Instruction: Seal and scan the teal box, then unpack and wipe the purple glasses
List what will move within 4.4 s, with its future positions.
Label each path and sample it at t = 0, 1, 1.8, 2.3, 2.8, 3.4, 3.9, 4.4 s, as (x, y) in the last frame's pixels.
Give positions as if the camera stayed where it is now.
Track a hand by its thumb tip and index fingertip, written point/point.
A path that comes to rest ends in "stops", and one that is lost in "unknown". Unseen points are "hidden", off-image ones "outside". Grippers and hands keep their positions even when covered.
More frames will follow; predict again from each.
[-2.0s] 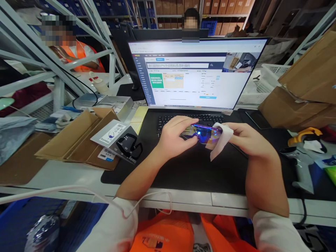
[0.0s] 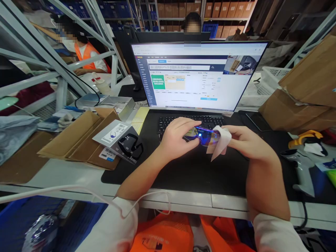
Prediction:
purple sports glasses: (203, 136) (203, 136) (202, 128) (204, 124) (209, 126) (208, 124) (196, 131) (203, 138)
white cleaning cloth: (221, 141) (219, 140) (230, 126) (206, 141) (211, 138) (211, 133) (261, 120) hidden
left hand: (196, 134)/(202, 124) (202, 136)/(208, 128) (190, 129)/(192, 119) (193, 128)/(190, 121) (196, 130)/(195, 124) (196, 129)/(194, 123) (184, 129)/(191, 118) (191, 135)/(201, 124)
right hand: (219, 140)/(213, 142) (213, 142)/(215, 144) (231, 125)/(227, 130) (199, 136)/(195, 132) (211, 128)/(205, 120) (209, 127)/(206, 127) (262, 115)/(252, 129) unknown

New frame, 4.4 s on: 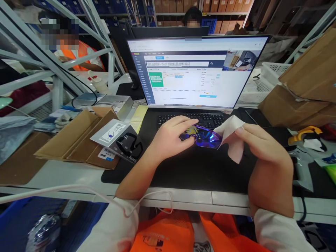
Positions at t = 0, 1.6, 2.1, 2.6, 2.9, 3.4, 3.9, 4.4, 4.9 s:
purple sports glasses: (202, 137) (180, 115) (149, 97) (201, 137) (206, 137) (205, 136) (206, 134) (208, 135) (196, 130)
white cleaning cloth: hidden (250, 129) (243, 129) (224, 140) (212, 146) (212, 145) (211, 144) (215, 149) (211, 133)
left hand: (190, 134)/(200, 122) (176, 117)/(172, 99) (151, 108)/(142, 93) (200, 133)/(209, 124) (206, 141)/(210, 129) (205, 143)/(210, 130) (206, 142)/(209, 129) (210, 146)/(213, 134) (194, 127)/(188, 116)

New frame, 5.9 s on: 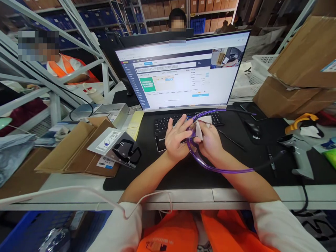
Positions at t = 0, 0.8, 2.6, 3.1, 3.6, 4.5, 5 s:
purple sports glasses: (193, 140) (177, 139) (169, 127) (183, 120) (184, 124) (185, 123) (188, 124)
white cleaning cloth: (201, 129) (230, 117) (193, 130) (195, 129) (197, 122) (202, 127) (205, 128)
left hand: (202, 142)/(193, 135) (187, 140)/(179, 125) (174, 129)/(169, 115) (183, 123)/(176, 115) (185, 123)/(187, 118) (185, 119)/(187, 118) (190, 121)/(192, 119)
right hand: (198, 118)/(197, 124) (234, 108)/(222, 113) (198, 116)/(194, 116) (201, 112)/(194, 117) (201, 111)/(191, 115) (203, 115)/(192, 118) (205, 111)/(194, 112)

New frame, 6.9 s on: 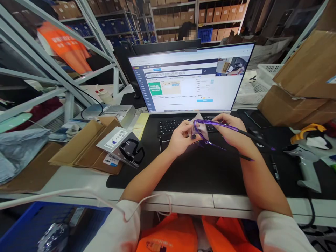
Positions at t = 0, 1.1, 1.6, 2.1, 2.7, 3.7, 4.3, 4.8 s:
purple sports glasses: (201, 130) (202, 133) (200, 149) (201, 145) (203, 150) (200, 144) stops
white cleaning cloth: (200, 128) (199, 135) (206, 150) (204, 159) (204, 165) (208, 155) (211, 153) (211, 151)
left hand: (203, 136)/(200, 128) (198, 142)/(198, 128) (202, 156)/(205, 139) (202, 156)/(206, 142) (202, 166)/(208, 148) (205, 155)/(209, 139) stops
right hand: (212, 122)/(211, 124) (206, 131)/(206, 135) (198, 152)/(198, 154) (194, 158)/(189, 150) (193, 164)/(190, 156) (200, 156)/(195, 151) stops

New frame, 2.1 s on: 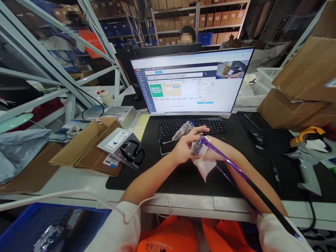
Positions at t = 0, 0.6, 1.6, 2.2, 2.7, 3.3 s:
white cleaning cloth: (205, 161) (204, 166) (209, 157) (212, 154) (212, 153) (209, 158)
left hand: (203, 158)/(207, 144) (202, 168)/(209, 150) (206, 157)/(210, 141) stops
right hand: (194, 160)/(189, 152) (193, 165)/(190, 157) (200, 158)/(196, 152) (199, 154)/(199, 152) (199, 155)/(197, 151) (197, 159)/(192, 152)

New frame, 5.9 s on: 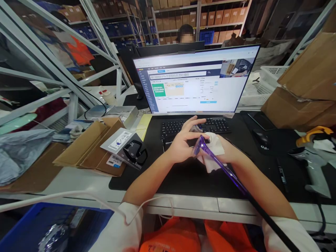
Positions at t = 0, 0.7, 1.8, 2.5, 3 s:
purple sports glasses: (202, 147) (203, 149) (194, 149) (201, 155) (200, 157)
white cleaning cloth: (213, 152) (211, 156) (211, 158) (209, 159) (212, 152)
right hand: (197, 156)/(193, 148) (200, 157)/(199, 151) (198, 160)/(191, 153) (195, 161)/(199, 155) (196, 156)/(197, 157)

